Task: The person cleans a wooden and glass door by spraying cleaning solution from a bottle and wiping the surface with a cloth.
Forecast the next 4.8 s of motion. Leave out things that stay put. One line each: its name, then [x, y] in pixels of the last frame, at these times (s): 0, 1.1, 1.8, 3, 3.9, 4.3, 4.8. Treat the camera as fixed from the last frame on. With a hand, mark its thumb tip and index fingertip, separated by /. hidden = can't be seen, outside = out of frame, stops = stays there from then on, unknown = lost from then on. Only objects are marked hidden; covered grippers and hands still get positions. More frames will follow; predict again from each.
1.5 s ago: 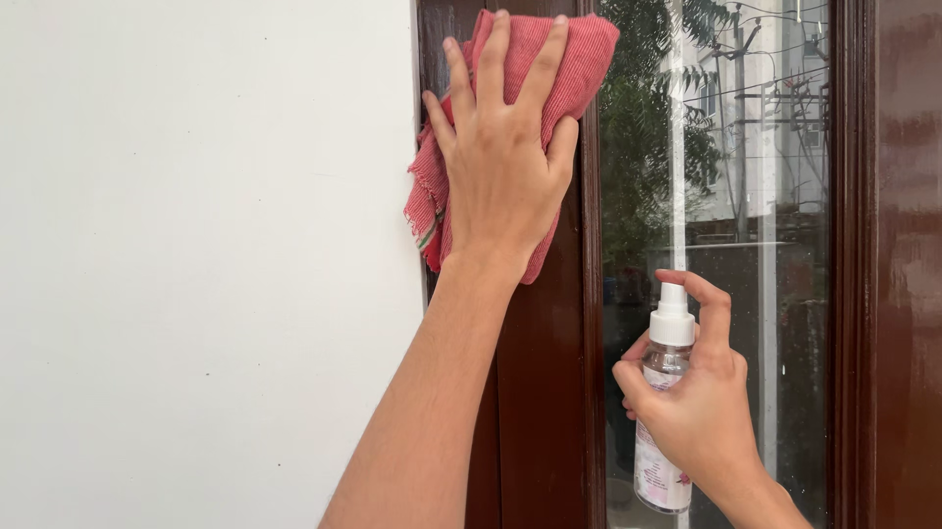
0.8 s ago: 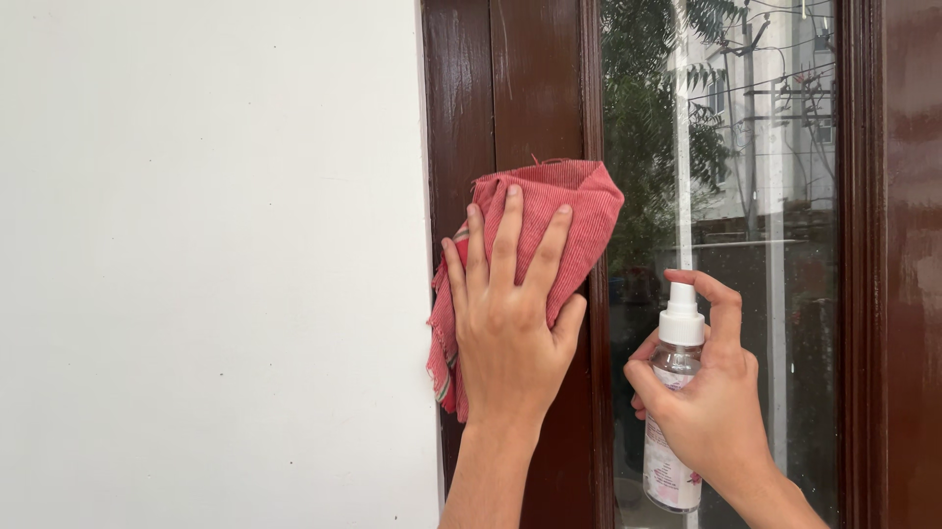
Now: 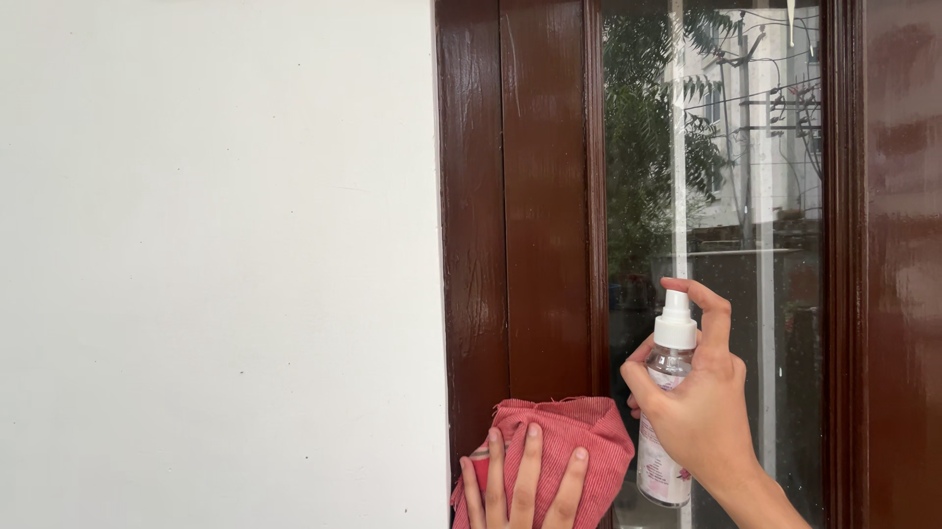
red checked cloth: [542, 473] [563, 166] [589, 301] [731, 248] [856, 203] [899, 120] [896, 161]
clear spray bottle with white nozzle: [668, 400] [762, 359] [767, 364] outside outside outside outside
left hand: [602, 503]/[582, 449] [627, 164]/[632, 71] [644, 316]/[656, 237] [797, 265]/[826, 182] [915, 211]/outside outside outside
right hand: [631, 359]/[672, 284] [712, 320]/[743, 239] [722, 330]/[752, 249] [915, 302]/outside outside outside outside

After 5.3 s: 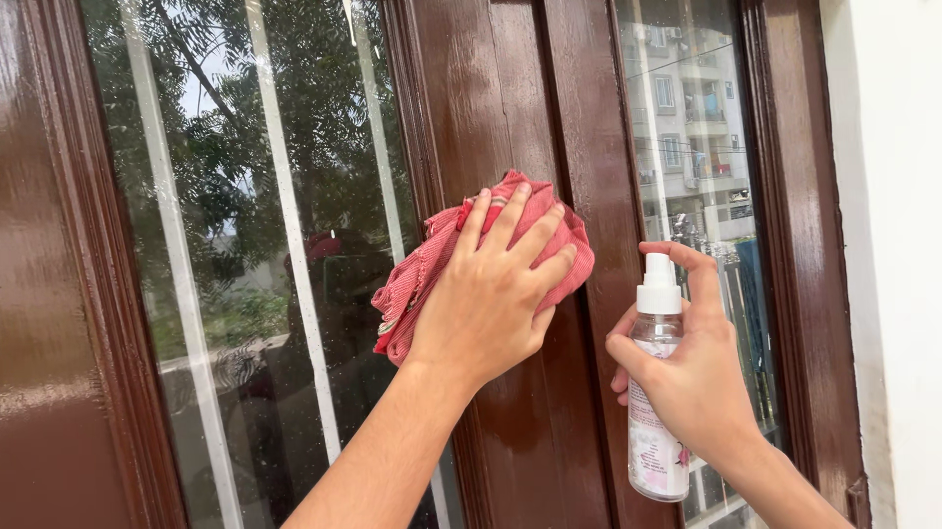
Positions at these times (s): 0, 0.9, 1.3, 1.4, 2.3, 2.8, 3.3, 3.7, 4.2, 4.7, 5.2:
red checked cloth: [483, 267] [471, 123] [502, 201] [517, 232] [628, 140] [646, 223] [646, 227] [648, 227] [651, 225] [655, 227] [705, 136]
clear spray bottle with white nozzle: [658, 379] [690, 322] [698, 316] [701, 317] [744, 295] [766, 288] [800, 234] [782, 256] [806, 272] [824, 279] [834, 281]
left hand: [547, 299]/[566, 247] [534, 114]/[546, 41] [551, 206]/[578, 139] [563, 239]/[590, 171] [678, 140]/[694, 76] [689, 224]/[708, 162] [687, 229]/[706, 165] [689, 226]/[708, 163] [692, 224]/[712, 161] [692, 224]/[713, 162] [754, 138]/[789, 66]
right hand: [615, 338]/[648, 250] [653, 314]/[669, 229] [665, 314]/[681, 236] [668, 317]/[682, 240] [725, 302]/[730, 236] [739, 286]/[752, 229] [769, 204]/[788, 146] [757, 251]/[750, 186] [781, 270]/[780, 211] [802, 276]/[799, 219] [807, 279]/[818, 216]

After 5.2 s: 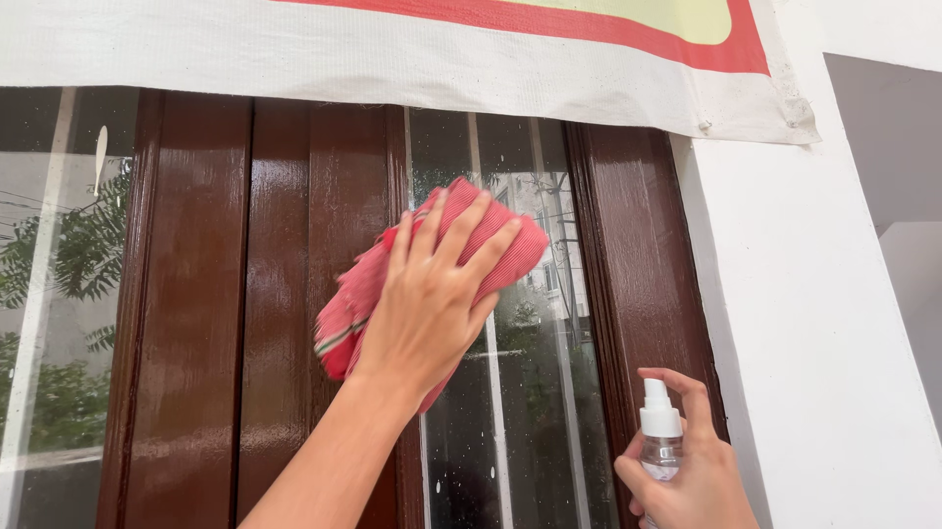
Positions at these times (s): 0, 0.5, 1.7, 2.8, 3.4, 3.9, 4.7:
red checked cloth: [430, 287] [503, 315] [524, 503] [502, 262] [531, 391] [537, 499] [499, 289]
clear spray bottle with white nozzle: [662, 464] [736, 484] [729, 511] [683, 526] outside outside outside
left hand: [499, 291]/[513, 221] [556, 352]/[580, 297] outside [539, 297]/[568, 267] [564, 431]/[602, 409] outside [536, 316]/[571, 304]
right hand: [627, 457]/[653, 376] [691, 460]/[734, 381] [682, 484]/[728, 398] [644, 492]/[676, 406] [624, 523]/[658, 430] outside/[670, 436] [629, 525]/[674, 431]

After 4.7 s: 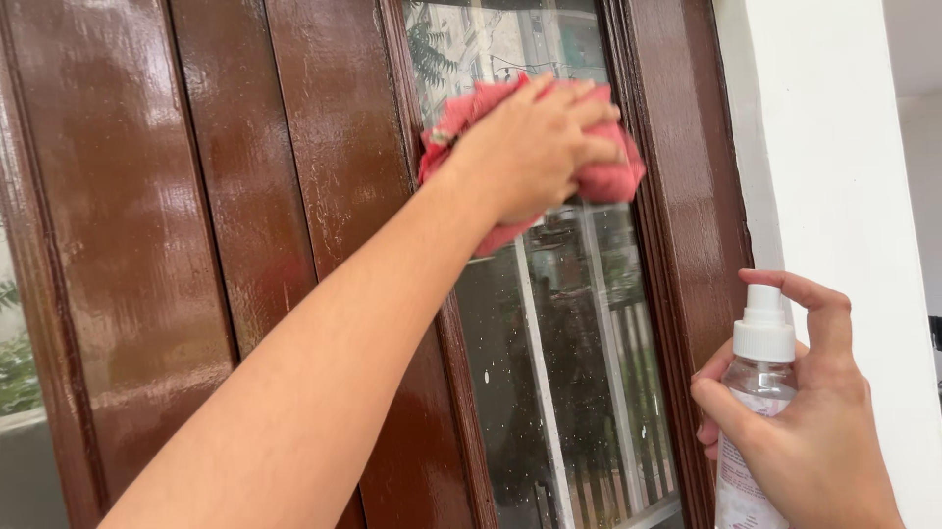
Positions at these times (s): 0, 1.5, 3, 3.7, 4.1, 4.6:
red checked cloth: [527, 154] [535, 113] [600, 375] [577, 302] [566, 233] [543, 145]
clear spray bottle with white nozzle: [758, 420] [776, 377] [807, 336] [799, 327] [747, 323] [718, 318]
left hand: [575, 182]/[617, 162] [584, 134]/[614, 109] [635, 447]/[702, 379] [608, 333]/[675, 324] [598, 266]/[662, 251] [577, 168]/[637, 150]
right hand: [709, 382]/[756, 281] [726, 334]/[776, 240] [756, 304]/[806, 198] [750, 296]/[809, 198] [704, 310]/[751, 221] [677, 313]/[721, 227]

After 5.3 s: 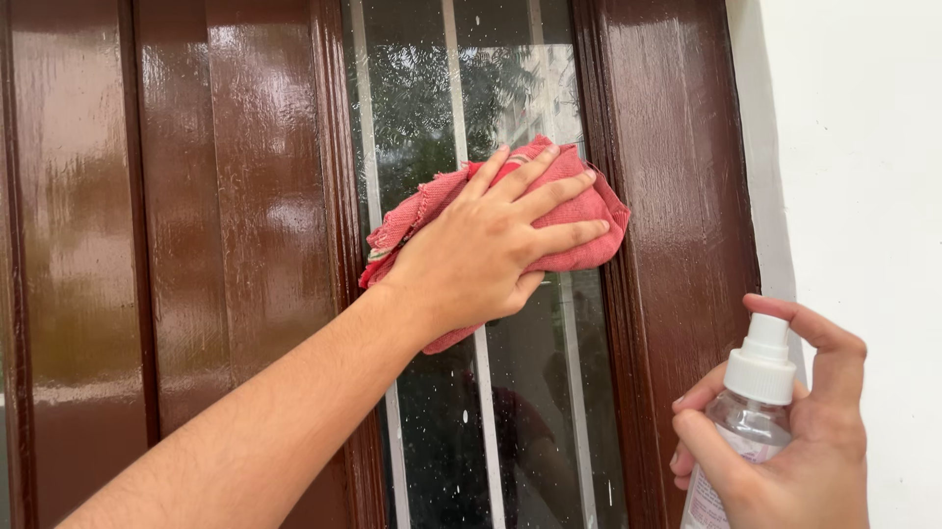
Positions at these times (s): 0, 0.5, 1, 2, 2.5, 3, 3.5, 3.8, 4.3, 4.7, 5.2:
red checked cloth: [497, 235] [511, 332] [519, 406] [485, 243] [496, 272] [524, 408] [543, 325] [572, 163] [583, 182] stops
clear spray bottle with white nozzle: [743, 441] [759, 467] [763, 483] [766, 488] [705, 475] [736, 488] [884, 457] [863, 399] [834, 366] [842, 398] [837, 422]
left hand: [539, 267]/[599, 226] [551, 383]/[618, 348] [554, 474]/[618, 447] [533, 284]/[613, 267] [540, 336]/[607, 286] [553, 477]/[632, 439] [584, 342]/[669, 319] [625, 170]/[674, 89] [629, 183]/[675, 106] stops
right hand: [694, 410]/[764, 308] [703, 423]/[782, 315] [705, 417]/[794, 305] [706, 419]/[794, 303] [653, 425]/[728, 322] [686, 443]/[757, 334] [813, 408]/[893, 293] [803, 347]/[852, 247] [783, 322]/[826, 236] [789, 374]/[805, 277] [791, 422]/[794, 323]

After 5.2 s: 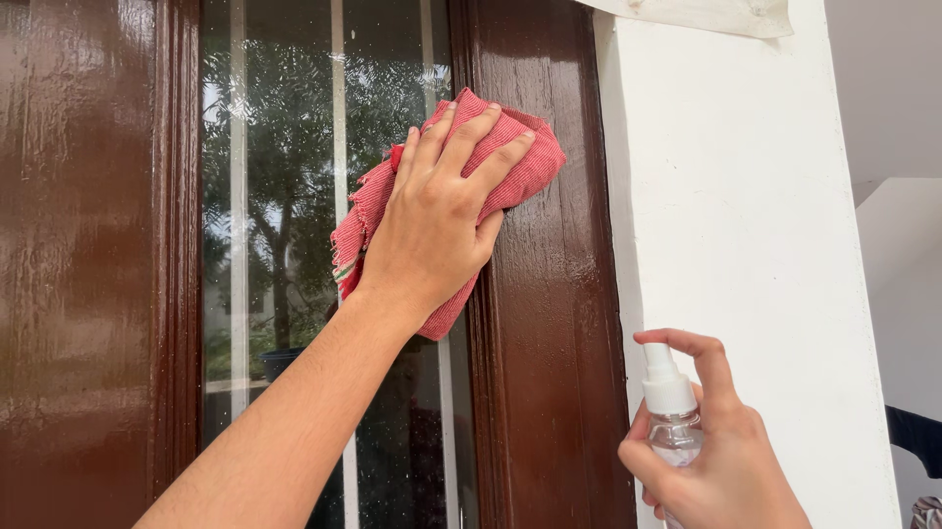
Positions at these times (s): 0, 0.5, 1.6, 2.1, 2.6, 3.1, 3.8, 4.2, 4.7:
red checked cloth: [445, 203] [447, 206] [530, 338] [540, 488] outside [540, 247] [528, 221] [532, 280] [542, 451]
clear spray bottle with white nozzle: [677, 448] [691, 471] [748, 513] outside outside outside [687, 525] outside outside
left hand: [494, 206]/[527, 135] [496, 209]/[529, 138] [592, 401]/[627, 330] outside/[638, 475] outside [618, 275]/[647, 239] [581, 243]/[618, 195] [585, 305]/[618, 258] [600, 475]/[629, 416]
right hand: [638, 448]/[648, 350] [660, 471]/[662, 381] [691, 483]/[745, 392] [711, 505]/[760, 407] outside/[772, 422] [725, 512]/[787, 412] [625, 513]/[728, 394] [659, 518]/[753, 394] outside/[761, 408]

